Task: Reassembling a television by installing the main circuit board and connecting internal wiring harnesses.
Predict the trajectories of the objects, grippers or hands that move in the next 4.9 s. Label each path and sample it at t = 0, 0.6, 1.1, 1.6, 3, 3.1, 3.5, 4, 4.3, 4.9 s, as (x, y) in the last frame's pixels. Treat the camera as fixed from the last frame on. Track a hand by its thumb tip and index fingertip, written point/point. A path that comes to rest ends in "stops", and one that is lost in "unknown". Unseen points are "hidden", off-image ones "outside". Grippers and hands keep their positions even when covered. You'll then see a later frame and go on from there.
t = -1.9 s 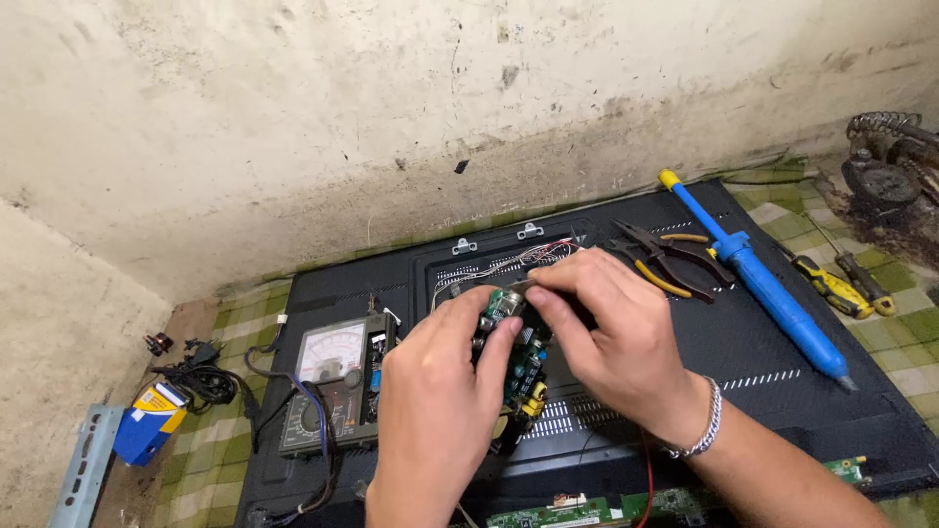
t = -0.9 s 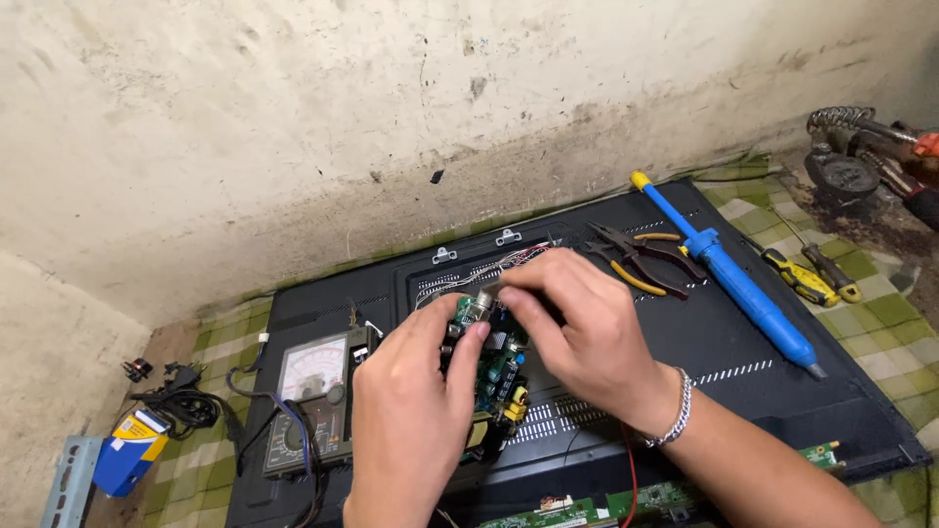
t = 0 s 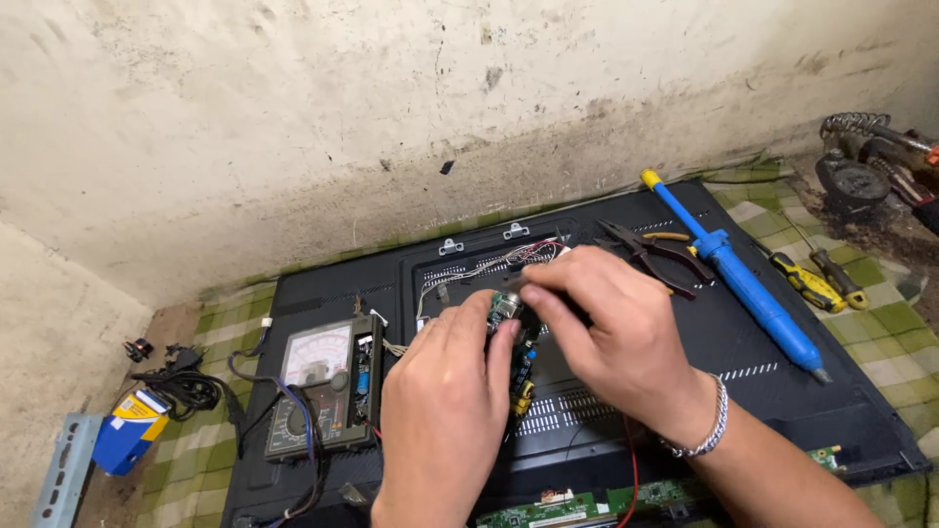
green main circuit board: (516, 359) (518, 360) (518, 361) (521, 360) (490, 418) (495, 415) (499, 406) (500, 422) stops
orange and black utility knife: (565, 289) (566, 286) (623, 320) (627, 312) (561, 321) (549, 320) (549, 310) (547, 317) stops
left hand: (506, 329)/(486, 297) (503, 328)/(484, 296) (505, 327)/(485, 292) (510, 334)/(495, 302) (451, 296)/(467, 304) (455, 310)/(465, 316) (449, 321)/(461, 322) (460, 336)/(457, 325) stops
right hand: (529, 297)/(530, 279) (534, 291)/(536, 276) (548, 281)/(550, 274) (551, 280)/(551, 271) (497, 301)/(480, 291) (489, 307)/(475, 292) (487, 311)/(479, 302) (489, 316)/(477, 311) stops

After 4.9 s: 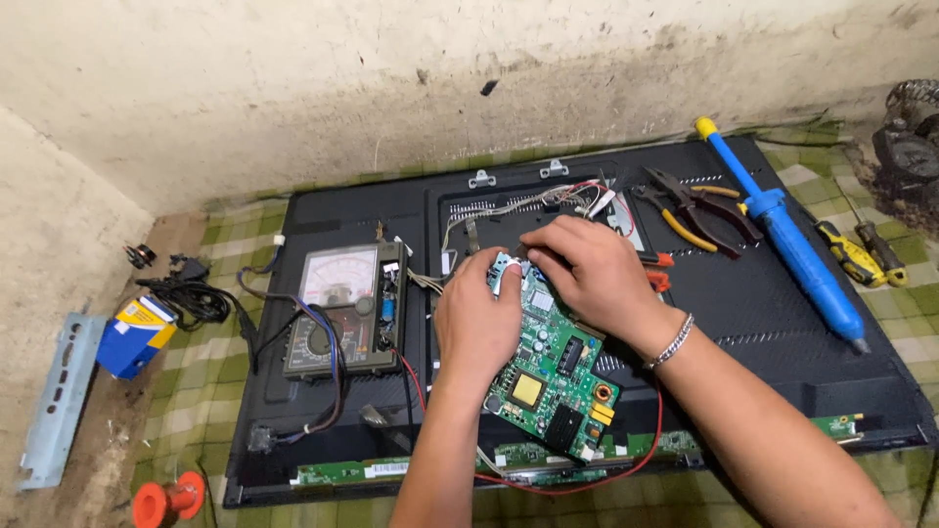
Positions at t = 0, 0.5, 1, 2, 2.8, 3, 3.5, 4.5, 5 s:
green main circuit board: (541, 361) (544, 362) (545, 364) (546, 366) (544, 368) (545, 368) (544, 370) (546, 373) (549, 381)
orange and black utility knife: (605, 258) (608, 254) (610, 256) (620, 259) (618, 257) (620, 260) (621, 264) (623, 262) (623, 270)
left hand: (509, 270)/(500, 256) (513, 272)/(504, 260) (516, 273)/(505, 259) (515, 275)/(505, 263) (516, 277)/(503, 264) (519, 277)/(503, 265) (522, 279)/(504, 267) (517, 292)/(502, 268) (521, 298)/(505, 279)

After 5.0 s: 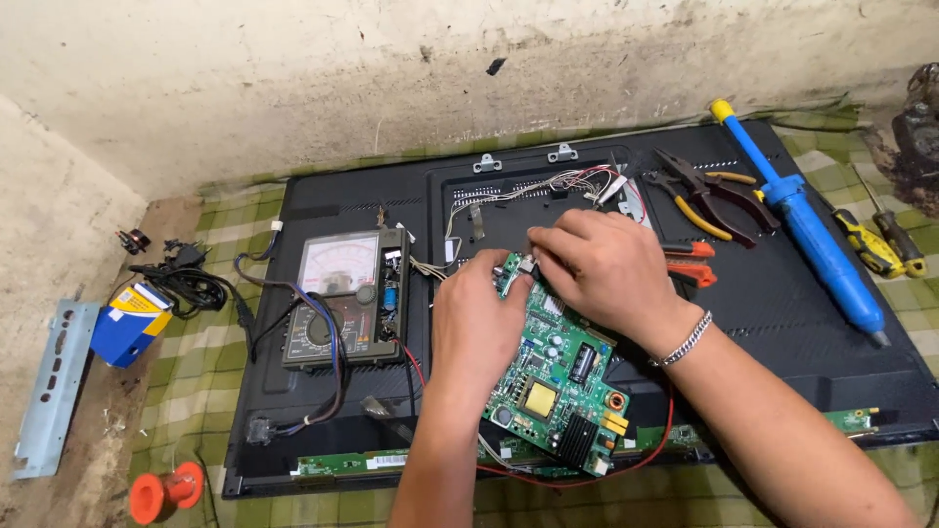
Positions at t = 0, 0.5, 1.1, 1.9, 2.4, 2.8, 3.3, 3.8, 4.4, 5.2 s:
green main circuit board: (550, 367) (543, 366) (524, 269) (562, 292) (563, 292) (484, 206) (467, 187) (507, 150) (487, 160) (451, 161)
orange and black utility knife: (631, 252) (632, 249) (685, 193) (645, 233) (651, 227) (646, 234) (631, 254) (676, 260) (716, 186) (628, 249)
left hand: (523, 280)/(506, 260) (519, 283)/(503, 266) (474, 246)/(464, 221) (551, 261)/(530, 225) (546, 262)/(528, 226) (402, 235)/(398, 219) (423, 244)/(415, 230) (381, 246)/(424, 191) (448, 231)/(459, 225) (440, 230)/(446, 242)
right hand: (538, 243)/(533, 239) (544, 241)/(540, 238) (653, 171)/(655, 153) (575, 233)/(571, 210) (574, 238)/(570, 216) (585, 228)/(613, 194) (550, 263)/(550, 195) (637, 190)/(616, 130) (665, 167)/(683, 124) (551, 242)/(542, 236)

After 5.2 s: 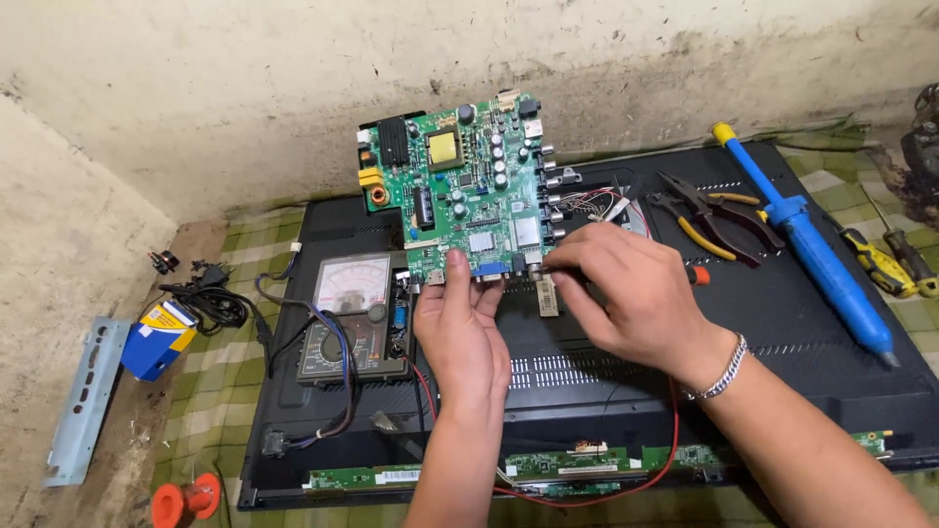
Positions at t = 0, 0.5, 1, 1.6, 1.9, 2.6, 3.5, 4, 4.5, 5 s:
green main circuit board: (462, 191) (473, 193) (511, 204) (516, 209) (517, 203) (517, 203) (515, 197) (516, 197) (521, 196) (524, 196)
orange and black utility knife: (628, 271) (620, 274) (609, 267) (608, 262) (611, 263) (604, 264) (600, 266) (594, 262) stops
left hand: (451, 255)/(458, 266) (453, 260)/(460, 277) (492, 260)/(509, 269) (504, 268)/(552, 326) (579, 281)/(532, 230) (557, 277)/(537, 243) (537, 270)/(525, 240) stops
right hand: (555, 265)/(546, 260) (554, 268)/(547, 266) (562, 253)/(548, 248) (567, 254)/(556, 250) (568, 252)/(555, 247) (566, 256)/(543, 244) stops

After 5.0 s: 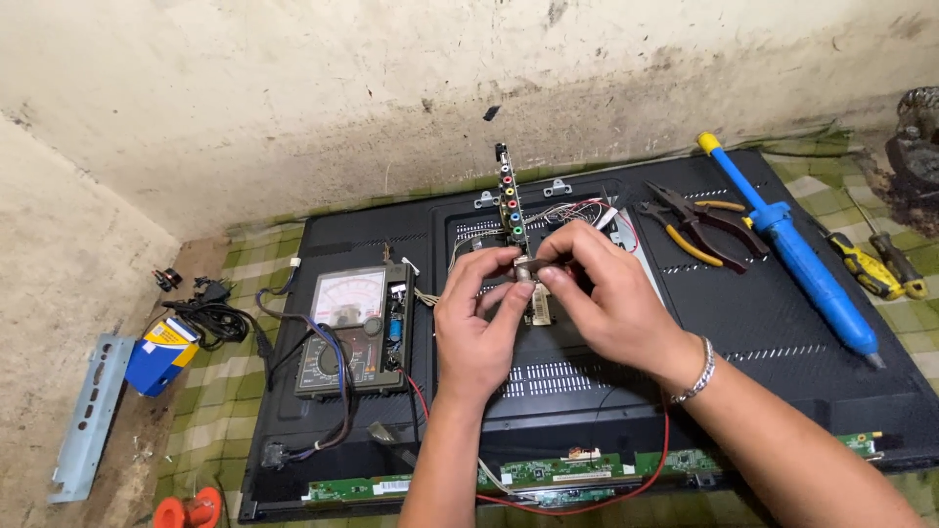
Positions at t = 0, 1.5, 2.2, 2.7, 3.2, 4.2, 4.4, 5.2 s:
orange and black utility knife: (580, 274) (592, 283) (597, 294) (598, 297) (594, 288) (593, 286) (597, 293) (618, 297)
right hand: (547, 268)/(540, 264) (544, 268)/(536, 265) (545, 284)/(537, 280) (545, 283)/(537, 279) (548, 273)/(541, 271) (544, 274)/(531, 272) (546, 286)/(533, 283) (555, 289)/(549, 289)

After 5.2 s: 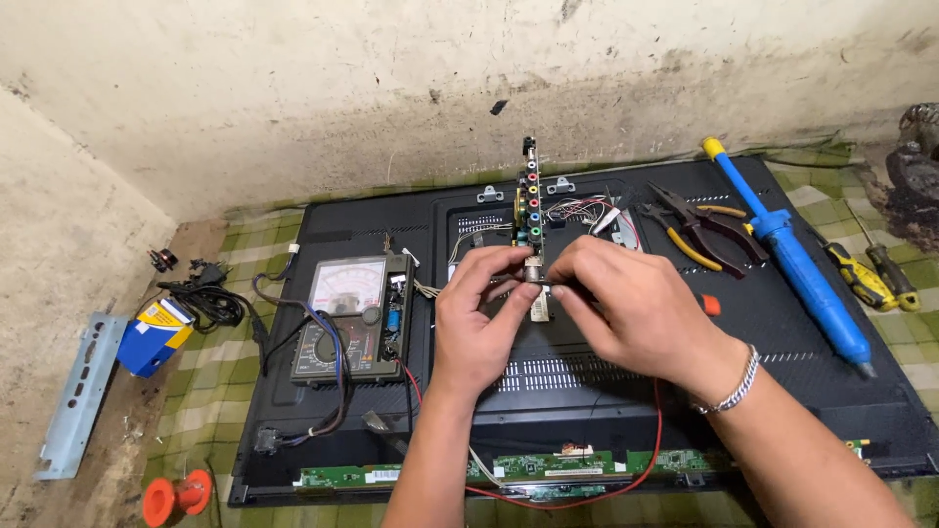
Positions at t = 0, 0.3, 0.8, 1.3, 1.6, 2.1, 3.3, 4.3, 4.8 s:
green main circuit board: (530, 205) (533, 206) (539, 208) (544, 210) (538, 206) (539, 207) (535, 207) (510, 203) (516, 203)
orange and black utility knife: (625, 293) (630, 287) (636, 293) (640, 292) (633, 284) (637, 291) (638, 291) (585, 286) (592, 287)
left hand: (538, 282)/(530, 250) (542, 284)/(533, 251) (546, 287)/(538, 253) (546, 288)/(540, 254) (542, 283)/(533, 250) (546, 285)/(537, 250) (544, 286)/(536, 253) (521, 278)/(506, 246) (525, 284)/(510, 252)
right hand: (561, 283)/(555, 283) (562, 278)/(559, 276) (567, 284)/(561, 284) (563, 282)/(563, 282) (564, 272)/(559, 271) (566, 281)/(559, 283) (562, 284)/(563, 285) (551, 272)/(541, 271) (549, 271)/(537, 271)

